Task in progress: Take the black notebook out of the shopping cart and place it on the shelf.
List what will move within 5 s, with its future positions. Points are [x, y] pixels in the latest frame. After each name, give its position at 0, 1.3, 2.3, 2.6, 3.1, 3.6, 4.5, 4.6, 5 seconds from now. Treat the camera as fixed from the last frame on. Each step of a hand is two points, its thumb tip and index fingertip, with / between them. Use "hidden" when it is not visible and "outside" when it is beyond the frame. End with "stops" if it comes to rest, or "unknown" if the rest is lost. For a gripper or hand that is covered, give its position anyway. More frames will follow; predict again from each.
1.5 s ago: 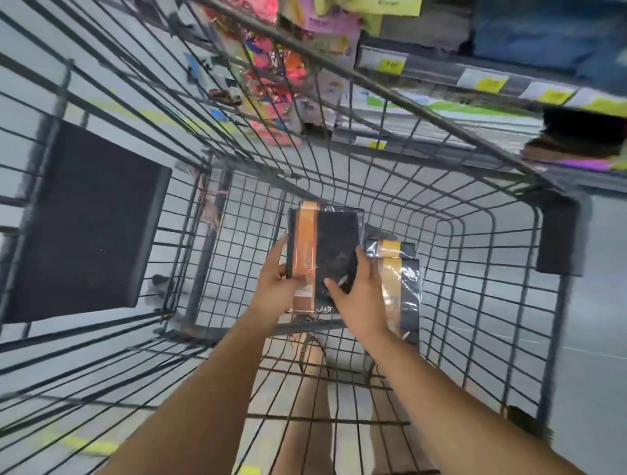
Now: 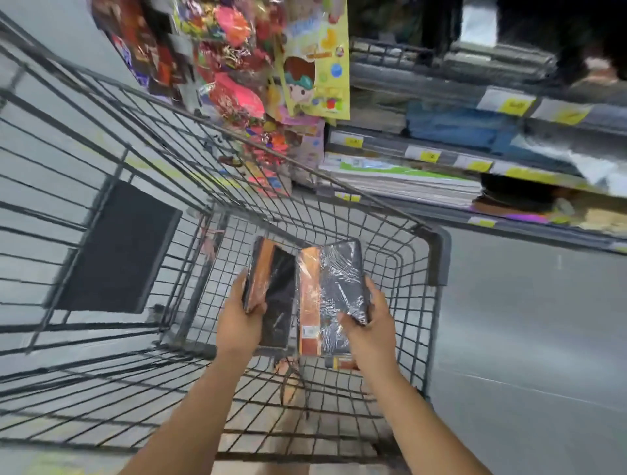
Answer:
black notebook with orange side band: [271, 292] [615, 205] [577, 147] [572, 153] [607, 130] outside [619, 74] [619, 70] outside
black notebook with orange side band: [332, 298] outside outside outside outside hidden hidden hidden hidden
left hand: [261, 303]/[245, 270] outside/[578, 166] [592, 154]/[546, 113] [584, 161]/[543, 117] [624, 136]/[582, 90] outside/[593, 71] [598, 82]/[593, 80] [601, 79]/[587, 74] [626, 86]/[595, 64]
right hand: [336, 316]/[363, 277] outside outside outside outside outside outside outside outside

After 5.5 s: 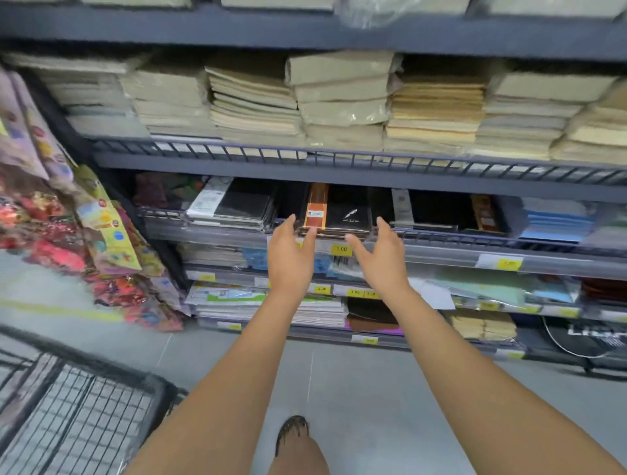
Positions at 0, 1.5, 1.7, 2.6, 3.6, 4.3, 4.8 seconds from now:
small black notebook with yellow-orange band: hidden outside outside outside outside outside [343, 451]
left hand: [312, 227]/[292, 215] outside/[14, 462] outside/[67, 456] outside/[125, 458] outside outside [311, 433]/[320, 431]
right hand: [349, 234]/[379, 217] outside/[91, 474] outside outside outside outside outside/[514, 455]

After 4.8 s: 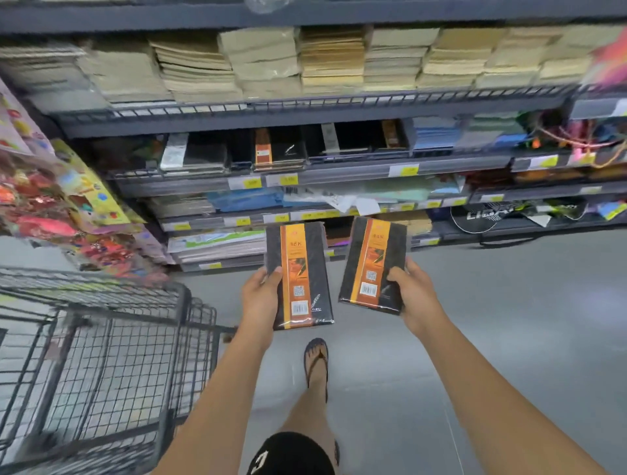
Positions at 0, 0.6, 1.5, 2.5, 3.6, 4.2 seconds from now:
small black notebook with yellow-orange band: [299, 275] [350, 176] [365, 183] [397, 160] [400, 145] [398, 142]
small black notebook with yellow-orange band: [374, 264] [390, 160] [390, 145] [399, 125] hidden hidden
left hand: [280, 268]/[286, 271] [335, 173]/[342, 172] [351, 179]/[358, 178] [386, 158]/[383, 159] [399, 162]/[381, 153] [394, 168]/[379, 151]
right hand: [387, 272]/[382, 257] [396, 171]/[402, 168] [401, 147]/[408, 154] [409, 176]/[414, 160] [407, 155]/[413, 151] [403, 160]/[423, 147]

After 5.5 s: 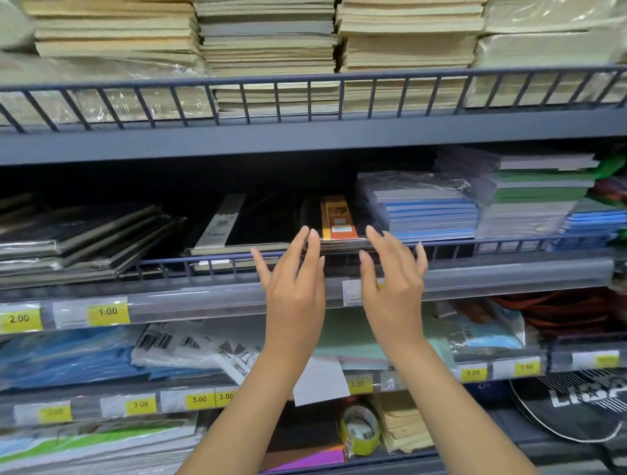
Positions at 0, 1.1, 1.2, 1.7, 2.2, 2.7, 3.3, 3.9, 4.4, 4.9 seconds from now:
black notebook with orange side band: [69, 227] [69, 227] [69, 227] [69, 227] [69, 227] [69, 227] [69, 227] [57, 223] [81, 216] [96, 216]
left hand: [318, 259]/[310, 235] [322, 240]/[312, 233] [318, 243]/[312, 233] [321, 240]/[312, 237] [308, 271]/[279, 235] [109, 304]/[63, 257] outside outside [32, 264]/[18, 226] [58, 253]/[46, 234]
right hand: [366, 253]/[370, 230] [364, 244]/[364, 228] [366, 247]/[365, 230] [359, 252]/[364, 228] [335, 265]/[359, 215] [153, 305]/[190, 234] outside/[48, 207] [52, 253]/[88, 213] [98, 261]/[105, 208] [104, 242]/[124, 207]

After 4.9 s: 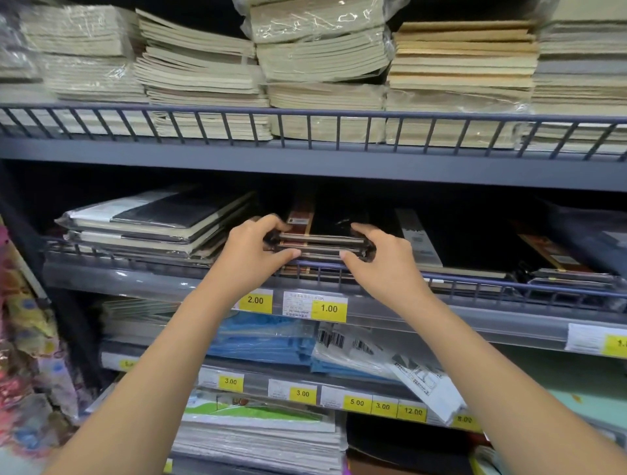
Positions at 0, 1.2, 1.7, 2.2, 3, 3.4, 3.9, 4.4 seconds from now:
stack of black notebooks with white bands: [157, 221] [157, 221] [157, 226] [169, 225] [191, 214] stops
left hand: [299, 250]/[291, 232] [156, 253]/[123, 217] [98, 235]/[64, 203] [121, 242]/[87, 204] [160, 241]/[135, 204] [159, 235]/[141, 209] [164, 231]/[138, 213] [161, 228]/[137, 215]
right hand: [342, 247]/[352, 216] [205, 276]/[247, 227] [166, 241]/[197, 210] [180, 263]/[204, 207] [209, 244]/[224, 198] [200, 229]/[233, 201] [205, 226]/[231, 203] [202, 229]/[227, 200]

